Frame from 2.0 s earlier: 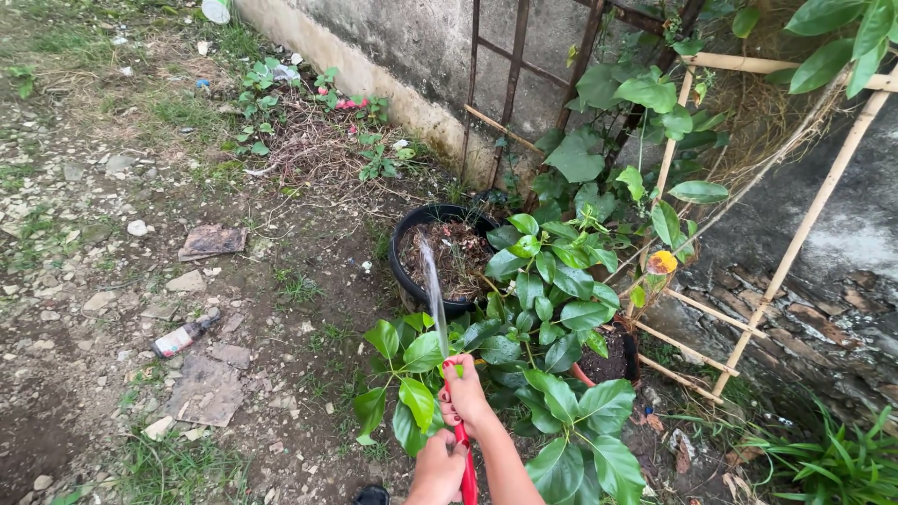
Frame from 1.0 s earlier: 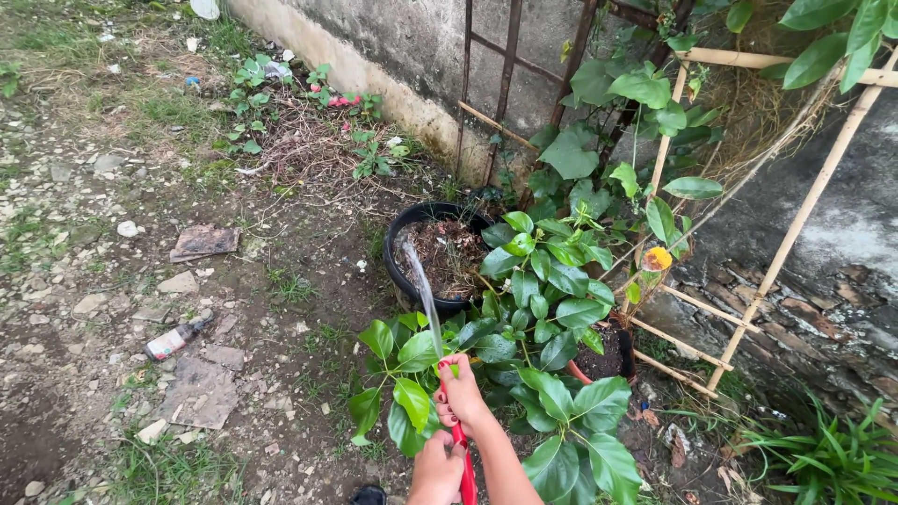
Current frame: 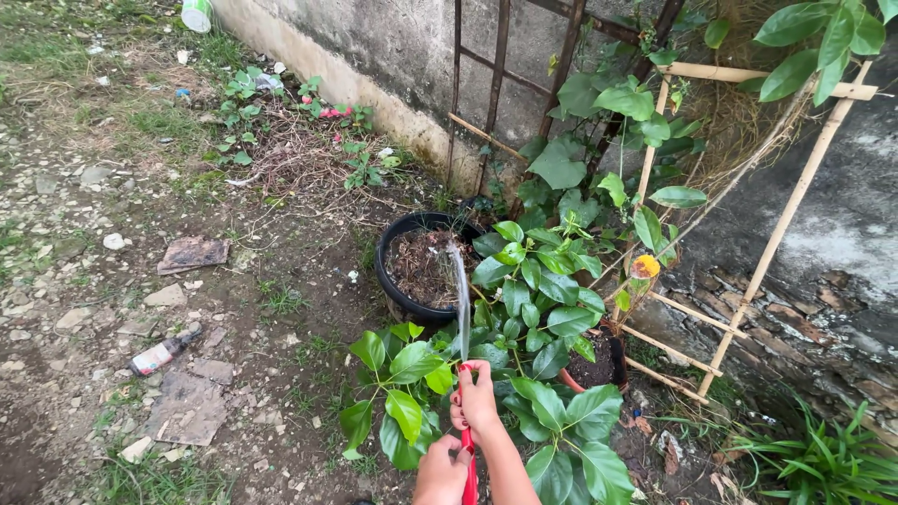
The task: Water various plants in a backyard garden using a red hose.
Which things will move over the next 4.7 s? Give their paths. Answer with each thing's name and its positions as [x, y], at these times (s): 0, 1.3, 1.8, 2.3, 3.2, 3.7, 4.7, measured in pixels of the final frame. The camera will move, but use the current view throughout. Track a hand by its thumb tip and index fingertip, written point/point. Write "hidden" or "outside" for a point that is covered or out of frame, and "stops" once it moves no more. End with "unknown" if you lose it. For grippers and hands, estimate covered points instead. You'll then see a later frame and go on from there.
red garden hose: [467, 440] [468, 445] [468, 445] [470, 446] [474, 482] stops

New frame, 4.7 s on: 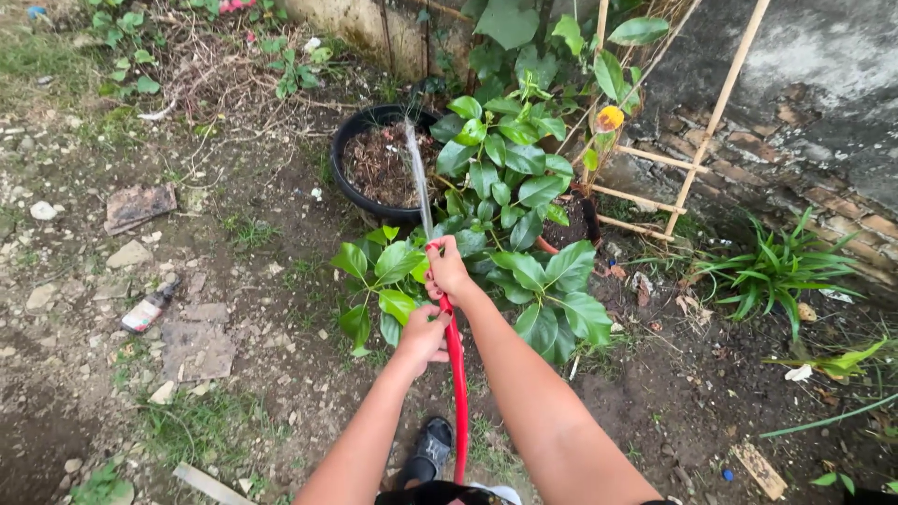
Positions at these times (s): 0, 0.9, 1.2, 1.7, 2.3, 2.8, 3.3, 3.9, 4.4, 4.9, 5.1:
red garden hose: [455, 351] [452, 343] [452, 344] [452, 347] [452, 346] [453, 345] [452, 346] [449, 336] stops
left hand: [448, 314]/[450, 315] [445, 315]/[447, 314] [444, 316]/[446, 315] [444, 317]/[445, 315] [432, 303]/[433, 307] [418, 282]/[409, 281] [445, 308]/[447, 306] [444, 311]/[450, 315] stops

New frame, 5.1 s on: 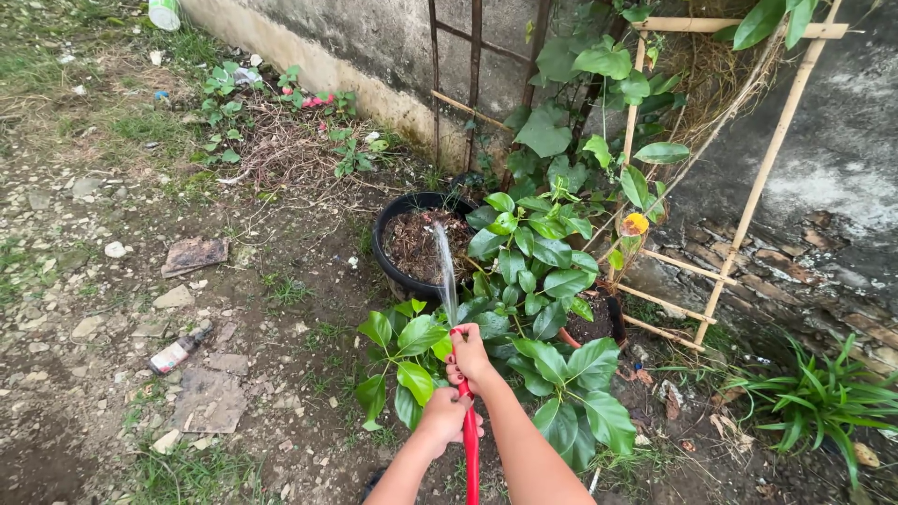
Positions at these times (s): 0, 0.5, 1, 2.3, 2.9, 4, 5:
red garden hose: [470, 418] [467, 415] [464, 415] [464, 419] [471, 426] [493, 453] [580, 471]
left hand: [469, 397]/[471, 401] [465, 396]/[469, 400] [462, 398]/[466, 402] [461, 404]/[465, 409] [469, 405]/[472, 408] [490, 428]/[491, 434] [579, 483]/[583, 475]
right hand: [453, 334]/[455, 334] [448, 333]/[451, 334] [444, 336]/[447, 336] [439, 340]/[442, 342] [452, 342]/[455, 344] [476, 371]/[481, 371] [592, 400]/[596, 401]

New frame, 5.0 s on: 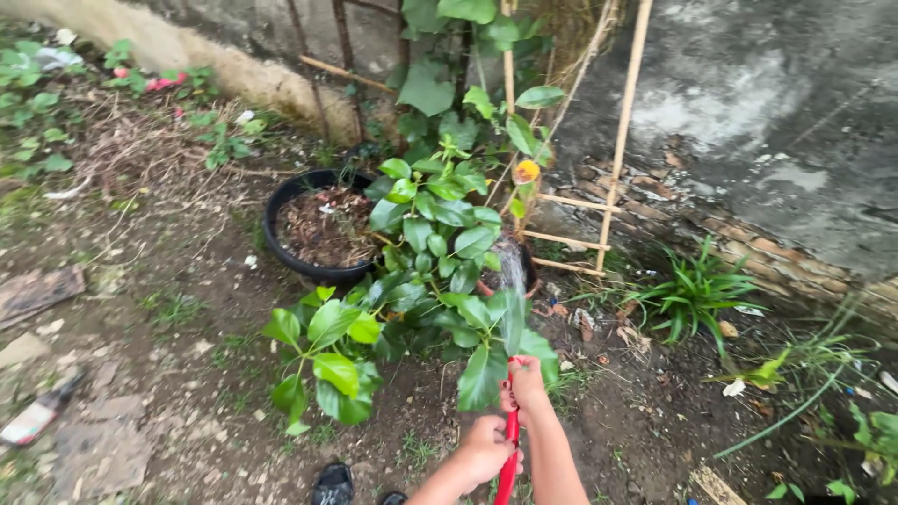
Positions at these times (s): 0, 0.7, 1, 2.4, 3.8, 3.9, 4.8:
red garden hose: [512, 432] [558, 263] [586, 250] [516, 329] [483, 325] [483, 313] [496, 310]
right hand: [511, 360]/[515, 360] [555, 260]/[555, 261] [590, 160]/[592, 159] [481, 261]/[482, 263] [447, 256]/[454, 260] [455, 252]/[460, 258] [470, 252]/[474, 253]

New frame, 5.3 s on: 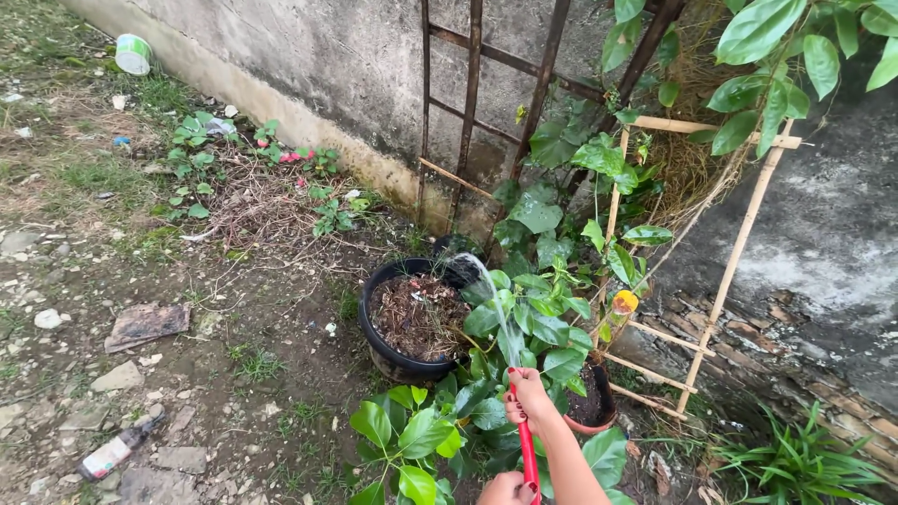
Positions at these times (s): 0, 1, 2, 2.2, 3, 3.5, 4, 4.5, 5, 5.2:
red garden hose: [526, 440] [527, 452] [522, 459] [524, 459] [519, 455] [520, 453] stops

